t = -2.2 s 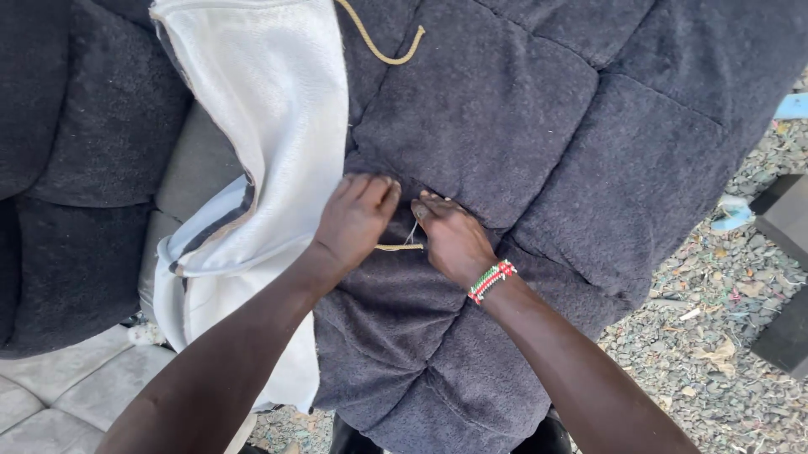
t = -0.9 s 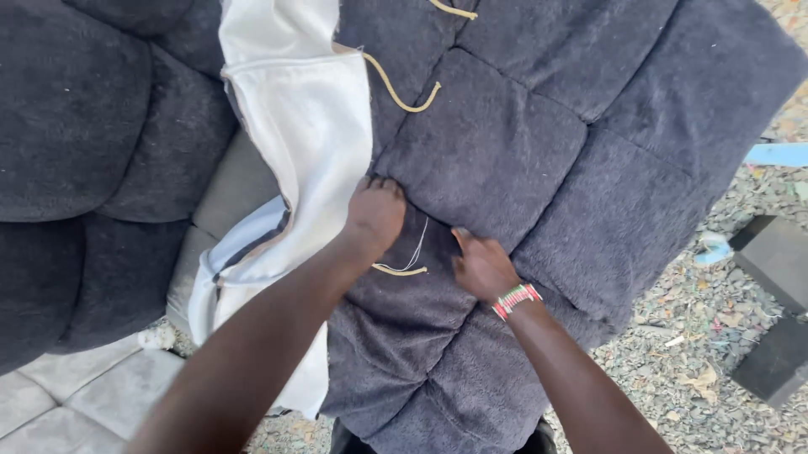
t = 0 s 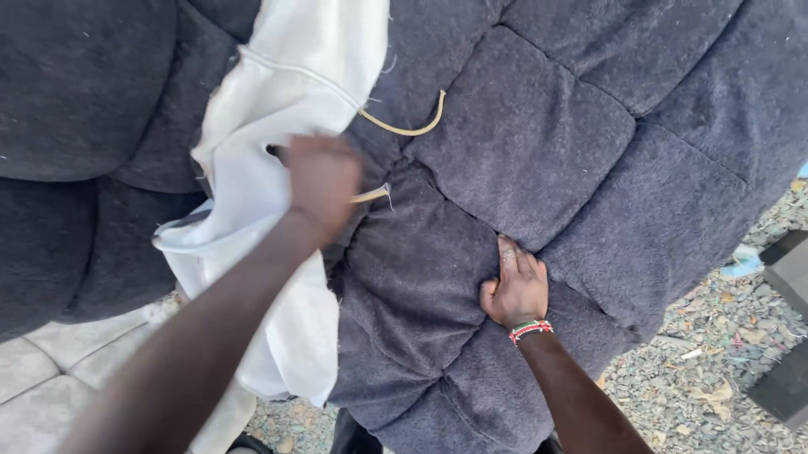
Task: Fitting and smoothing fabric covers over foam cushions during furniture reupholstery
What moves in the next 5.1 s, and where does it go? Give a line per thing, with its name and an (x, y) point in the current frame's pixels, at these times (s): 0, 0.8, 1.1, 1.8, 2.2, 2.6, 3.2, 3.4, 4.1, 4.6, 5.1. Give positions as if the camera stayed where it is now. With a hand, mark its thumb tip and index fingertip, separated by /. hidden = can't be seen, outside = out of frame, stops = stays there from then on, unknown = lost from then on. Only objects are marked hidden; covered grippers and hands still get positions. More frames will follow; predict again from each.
dark grey quilted fabric cover with white backing: (520, 139) (522, 139) (527, 140) (523, 143) (532, 135) (524, 139) (513, 158) (509, 145) (513, 141) (516, 164) (522, 148)
left hand: (344, 163)/(342, 163) (415, 201)/(414, 180) (428, 194)/(416, 183) (436, 161)/(418, 163) (452, 159)/(420, 135) (454, 180)/(419, 147) (445, 208)/(407, 165) (446, 205)/(409, 162) (447, 214)/(418, 165) (508, 48)/(497, 53) (500, 33)/(491, 42)
right hand: (496, 281)/(501, 236) (493, 288)/(499, 237) (490, 289)/(499, 238) (484, 287)/(495, 237) (486, 288)/(495, 238) (490, 281)/(492, 241) (426, 132)/(430, 124) (429, 116)/(437, 117) (518, 89)/(520, 60) (623, 137)/(609, 152) (611, 150)/(612, 169)

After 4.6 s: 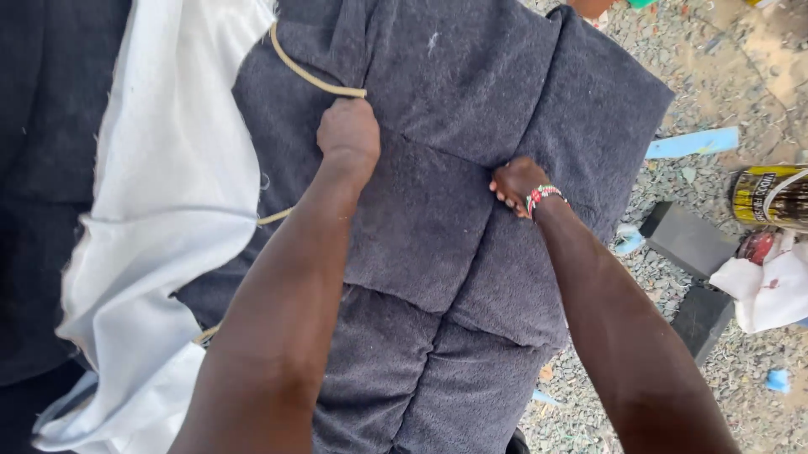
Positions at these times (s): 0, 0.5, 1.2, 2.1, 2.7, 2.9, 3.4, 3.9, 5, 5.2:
dark grey quilted fabric cover with white backing: (410, 221) (408, 212) (406, 215) (427, 228) (415, 220) (400, 225) (395, 223) (402, 208) (397, 223) (400, 217)
left hand: (372, 119)/(363, 124) (359, 111)/(353, 119) (365, 114)/(349, 122) (416, 143)/(362, 126) (465, 136)/(379, 119) (458, 148)/(374, 124) (444, 226)/(417, 179) (502, 208)/(522, 179) (393, 346)/(396, 306) (394, 326)/(382, 294)
right hand: (497, 176)/(489, 192) (491, 189)/(497, 203) (484, 184)/(488, 200) (480, 183)/(480, 198) (477, 180)/(479, 195) (475, 181)/(474, 198) (489, 196)/(498, 176) (465, 250)/(473, 220) (421, 343)/(413, 320) (414, 320)/(405, 300)

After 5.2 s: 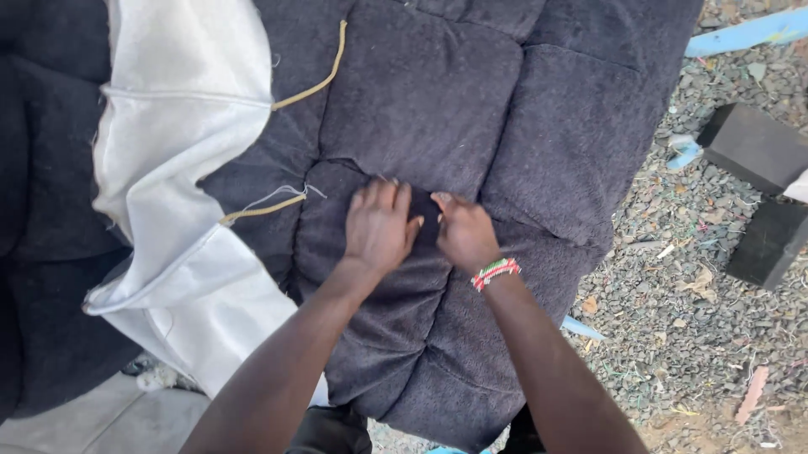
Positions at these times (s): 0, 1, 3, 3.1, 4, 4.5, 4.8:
left hand: (420, 218)/(406, 186) (335, 154)/(324, 162) (322, 168)/(316, 166) (321, 164)/(316, 161) (316, 143)/(307, 142) (326, 153)/(320, 144) (323, 155)/(315, 151)
right hand: (441, 217)/(430, 197) (470, 236)/(456, 244) (477, 248)/(474, 245) (470, 228)/(460, 228) (349, 178)/(353, 166) (392, 192)/(398, 173) (490, 208)/(482, 228)

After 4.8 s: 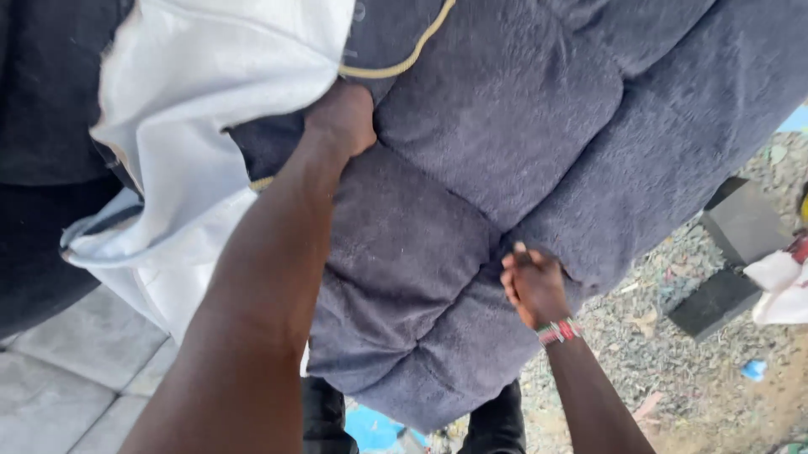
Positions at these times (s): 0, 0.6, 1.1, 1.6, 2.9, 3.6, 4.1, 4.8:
dark grey quilted fabric cover with white backing: (499, 107) (476, 163) (482, 157) (474, 170) (423, 245) (418, 236) (416, 229) (409, 247)
left hand: (365, 141)/(355, 131) (392, 287)/(386, 263) (382, 331)/(380, 354) (294, 336)/(283, 315) (374, 371)/(394, 354) (366, 361)/(391, 338) (400, 336)/(407, 331) (349, 364)/(357, 351)
right hand: (518, 246)/(505, 264) (497, 254)/(485, 270) (402, 345)/(410, 336) (397, 347)/(418, 358) (381, 392)/(394, 363) (382, 388)/(393, 353) (406, 341)/(418, 331) (356, 366)/(368, 349)

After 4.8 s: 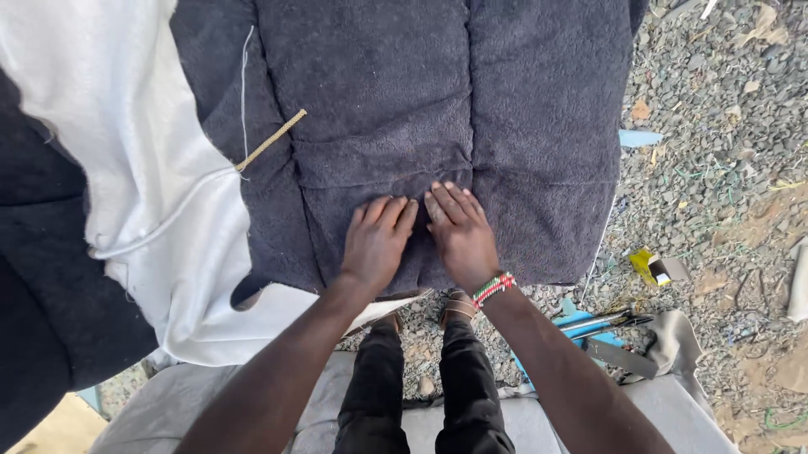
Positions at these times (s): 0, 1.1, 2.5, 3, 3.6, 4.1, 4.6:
dark grey quilted fabric cover with white backing: (372, 44) (368, 29) (365, 35) (363, 24) (373, 45) (373, 76) (375, 74)
left hand: (417, 220)/(416, 202) (418, 172)/(423, 151) (447, 158)/(435, 158) (465, 160)/(458, 152) (490, 170)/(485, 143) (498, 172)/(483, 153) (454, 294)/(444, 261)
right hand: (427, 221)/(425, 193) (433, 204)/(425, 162) (423, 222)/(415, 183) (502, 173)/(512, 167) (507, 170)/(533, 158) (534, 274)/(506, 262) (593, 253)/(597, 291)

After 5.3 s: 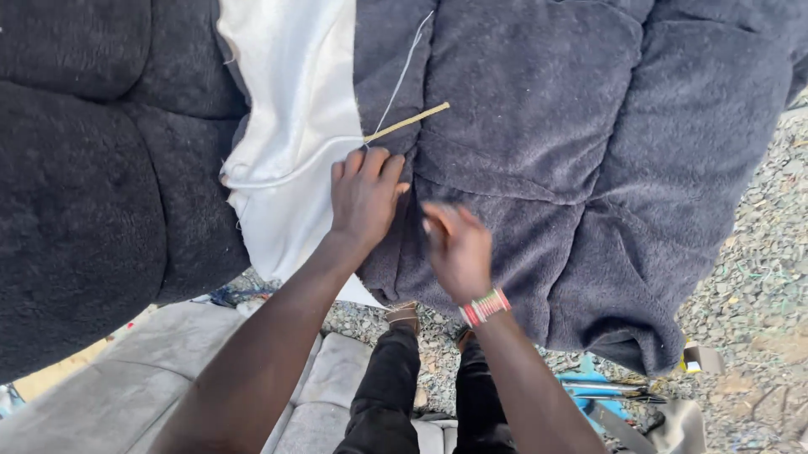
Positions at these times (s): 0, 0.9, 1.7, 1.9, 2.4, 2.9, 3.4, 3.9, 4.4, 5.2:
dark grey quilted fabric cover with white backing: (530, 57) (504, 61) (520, 11) (516, 25) (530, 34) (541, 27) (520, 27) (529, 6) outside (532, 20)
left hand: (408, 186)/(400, 158) (435, 154)/(426, 159) (420, 187)/(425, 170) (423, 177)/(428, 157) (426, 200)/(435, 164) (446, 182)/(441, 156) (478, 193)/(489, 170) (478, 198)/(485, 178) (483, 211)/(486, 177) (521, 211)/(535, 186)
right hand: (432, 225)/(426, 211) (453, 158)/(460, 156) (436, 203)/(434, 194) (436, 189)/(432, 176) (450, 210)/(442, 167) (453, 205)/(445, 174) (497, 222)/(493, 179) (486, 230)/(489, 188) (485, 232)/(490, 185) (527, 227)/(535, 191)

